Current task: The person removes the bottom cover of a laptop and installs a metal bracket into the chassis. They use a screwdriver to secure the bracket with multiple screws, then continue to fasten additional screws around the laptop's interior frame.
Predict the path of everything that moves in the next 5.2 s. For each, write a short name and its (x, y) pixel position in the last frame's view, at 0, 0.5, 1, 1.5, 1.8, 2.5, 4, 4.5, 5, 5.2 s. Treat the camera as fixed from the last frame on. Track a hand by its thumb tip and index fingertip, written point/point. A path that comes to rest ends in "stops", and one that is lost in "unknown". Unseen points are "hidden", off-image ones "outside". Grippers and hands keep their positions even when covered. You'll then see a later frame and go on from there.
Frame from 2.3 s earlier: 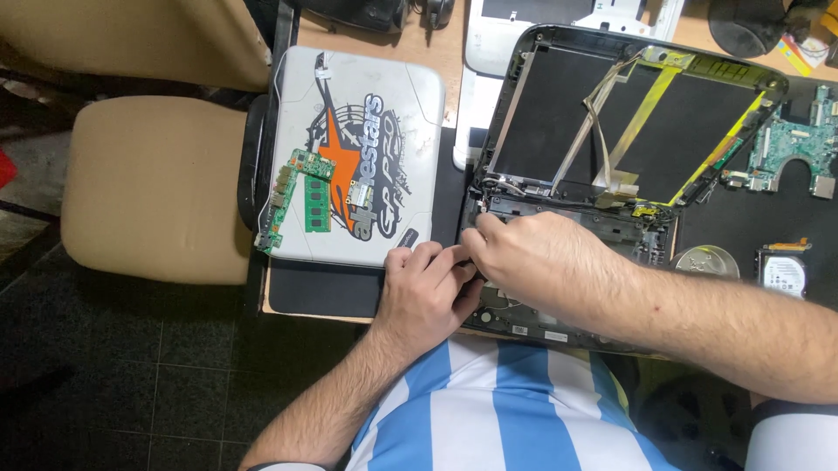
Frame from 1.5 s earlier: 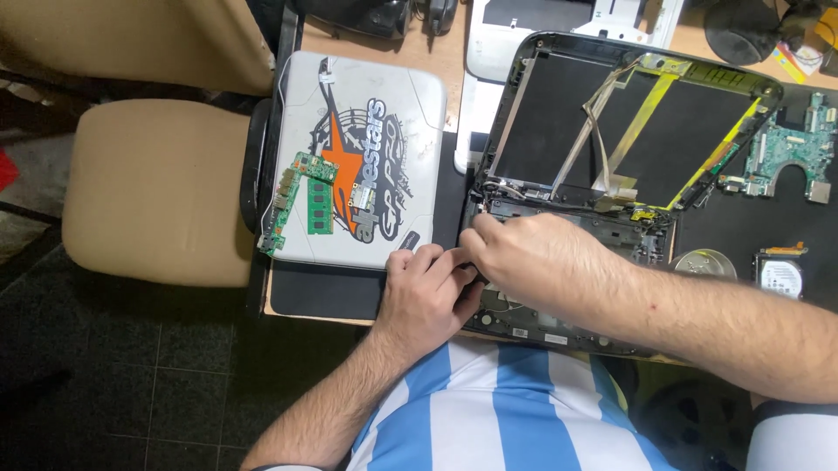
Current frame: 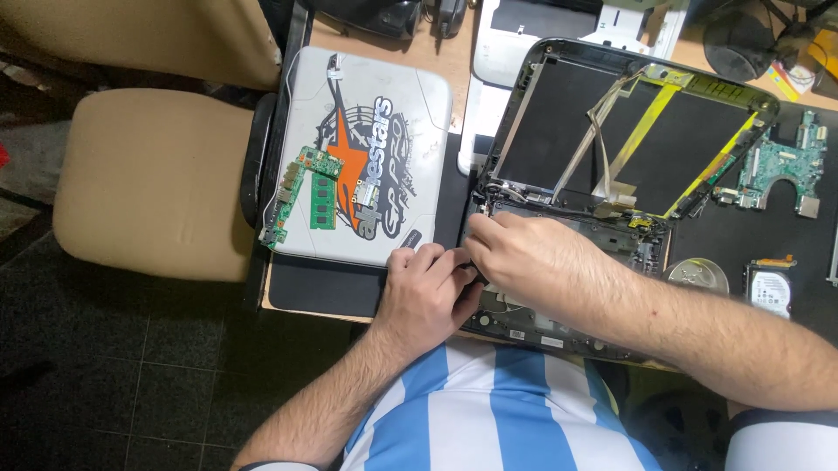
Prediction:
orange-handled screwdriver: hidden hidden hidden hidden hidden (580, 325) (649, 354) (715, 359) (738, 336) (731, 335)
left hand: (482, 281)/(469, 280) (481, 282)/(468, 281) (481, 279)/(469, 279) (480, 280)/(466, 283) (479, 281)/(468, 281) (519, 313)/(518, 296) (558, 327)/(566, 336) (559, 302)/(556, 305) (504, 290)/(485, 301) (504, 288)/(486, 300)
right hand: (498, 255)/(490, 247) (500, 253)/(495, 251) (504, 250)/(498, 246) (500, 256)/(498, 255) (502, 256)/(493, 251) (578, 340)/(588, 329) (657, 380)/(650, 375) (679, 353)/(725, 345) (707, 315)/(746, 328) (699, 315)/(738, 325)

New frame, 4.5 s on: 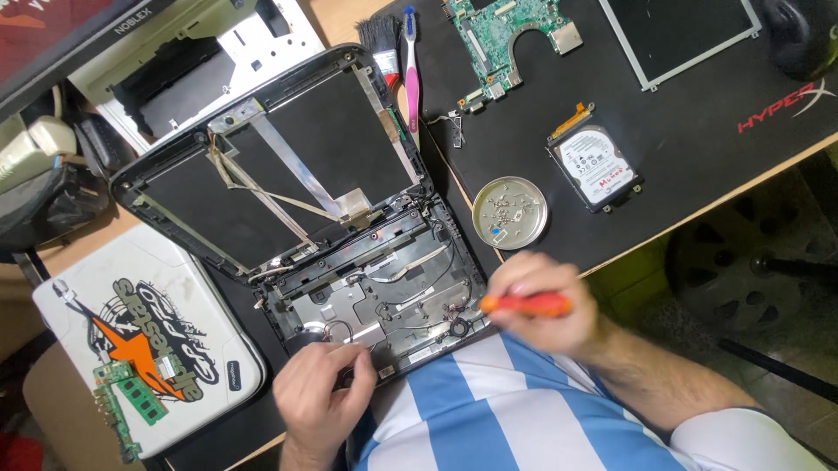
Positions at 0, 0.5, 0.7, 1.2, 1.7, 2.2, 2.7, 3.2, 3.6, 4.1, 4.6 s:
orange-handled screwdriver: (521, 305) (553, 246) (549, 248) (563, 239) (575, 210) (559, 209) (368, 307) (353, 316) (349, 321) (342, 342) (312, 363)
left hand: (363, 347)/(362, 352) (316, 369)/(316, 384) (318, 364)/(317, 381) (321, 360)/(318, 380) (320, 361)/(316, 384) (318, 366)/(315, 385) (302, 370)/(277, 365) (307, 360)/(300, 351) (311, 360)/(307, 355) (312, 358)/(308, 361) (313, 358)/(307, 363)
right hand: (495, 315)/(513, 291) (522, 241)/(550, 237) (518, 243)/(544, 237) (534, 234)/(563, 228) (547, 206)/(581, 199) (534, 206)/(565, 196) (355, 319)/(361, 296) (342, 337)/(340, 308) (338, 341)/(333, 315) (330, 362)/(321, 340) (305, 372)/(290, 354)

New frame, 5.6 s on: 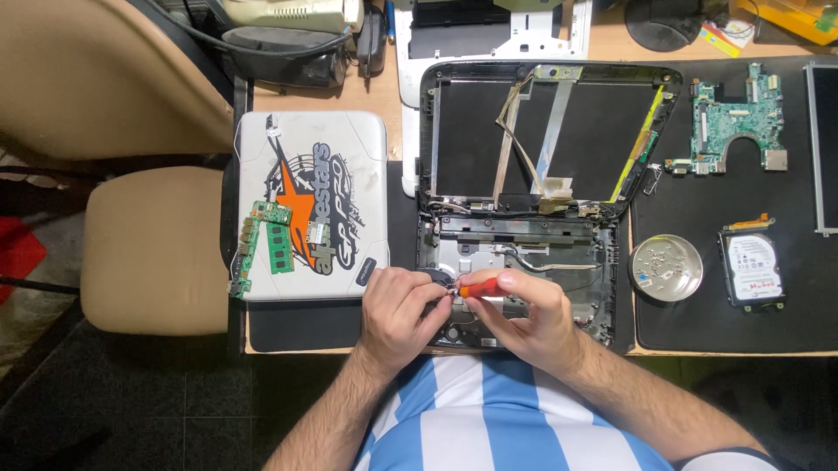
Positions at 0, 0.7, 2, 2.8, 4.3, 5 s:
orange-handled screwdriver: (481, 288) (487, 282) (463, 291) (444, 294) (420, 303) hidden
left hand: (452, 291)/(445, 293) (454, 292)/(443, 289) (424, 325)/(418, 321) (439, 342)/(418, 312) (435, 335)/(418, 313) (434, 332)/(421, 316)
right hand: (470, 301)/(496, 266) (471, 295)/(513, 259) (452, 305)/(476, 269) (440, 305)/(446, 275) (424, 309)/(409, 293) (425, 312)/(400, 308)

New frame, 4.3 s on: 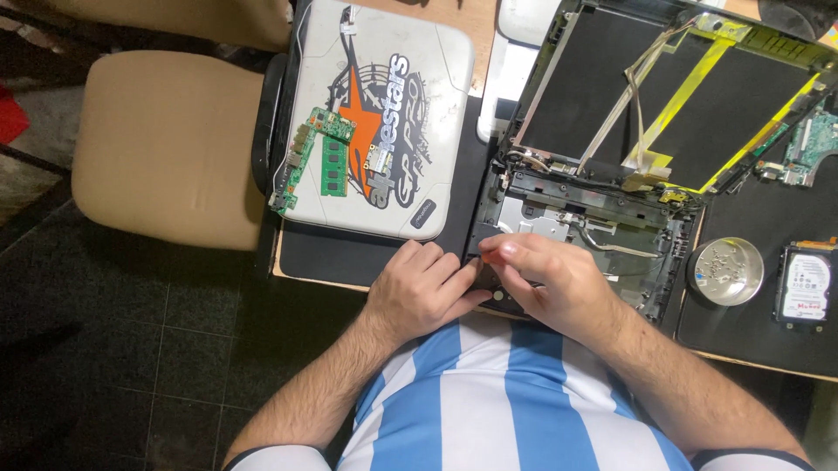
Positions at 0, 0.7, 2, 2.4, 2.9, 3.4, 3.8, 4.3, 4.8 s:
right hand: (491, 264)/(495, 243) (490, 267)/(477, 257) (487, 264)/(482, 255) (488, 263)/(489, 253) (484, 262)/(475, 251) (487, 258)/(479, 249) (488, 263)/(481, 256) (489, 261)/(486, 251) (492, 261)/(496, 248)

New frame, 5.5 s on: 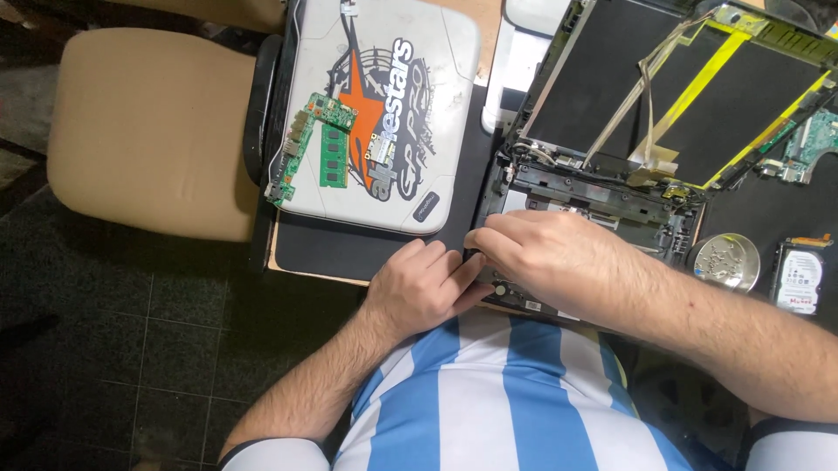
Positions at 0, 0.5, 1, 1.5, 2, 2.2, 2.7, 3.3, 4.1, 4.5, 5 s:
left hand: (492, 287)/(480, 261) (492, 286)/(479, 259) (491, 289)/(471, 271) (491, 288)/(471, 269) (489, 288)/(469, 271) (487, 286)/(465, 273) (488, 284)/(460, 279) (492, 284)/(463, 278) (487, 284)/(467, 272) (488, 285)/(472, 265) (488, 285)/(477, 262)
right hand: (481, 255)/(491, 252) (495, 250)/(505, 253) (483, 276)/(508, 258) (495, 268)/(510, 256) (493, 272)/(501, 261) (505, 262)/(515, 252) (508, 268)/(504, 263) (499, 264)/(508, 257) (510, 269)/(512, 255) (507, 267)/(515, 255) (514, 266)/(507, 256)

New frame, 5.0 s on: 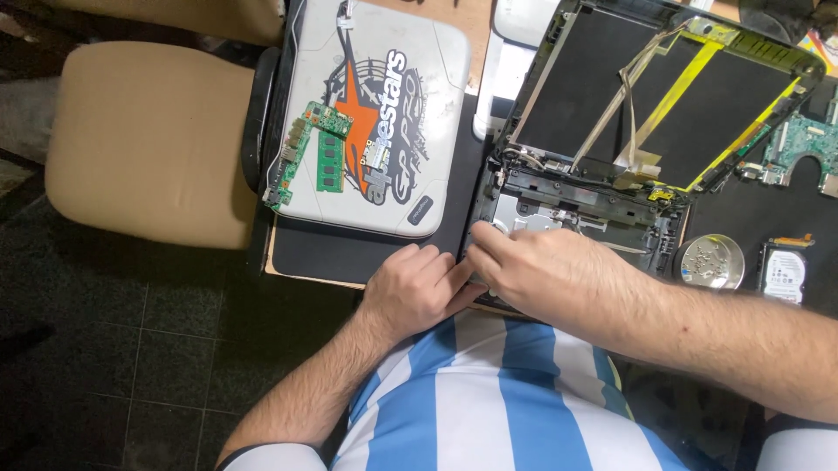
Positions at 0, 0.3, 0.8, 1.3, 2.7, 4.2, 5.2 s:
left hand: (482, 287)/(471, 266) (479, 285)/(465, 269) (483, 287)/(461, 276) (484, 283)/(455, 281) (473, 277)/(449, 287) (480, 279)/(452, 285) (477, 273)/(478, 259)
right hand: (506, 268)/(500, 258) (512, 267)/(512, 262) (505, 271)/(499, 264) (493, 267)/(491, 255) (496, 258)/(499, 256) (499, 262)/(493, 257) (596, 289)/(591, 273)

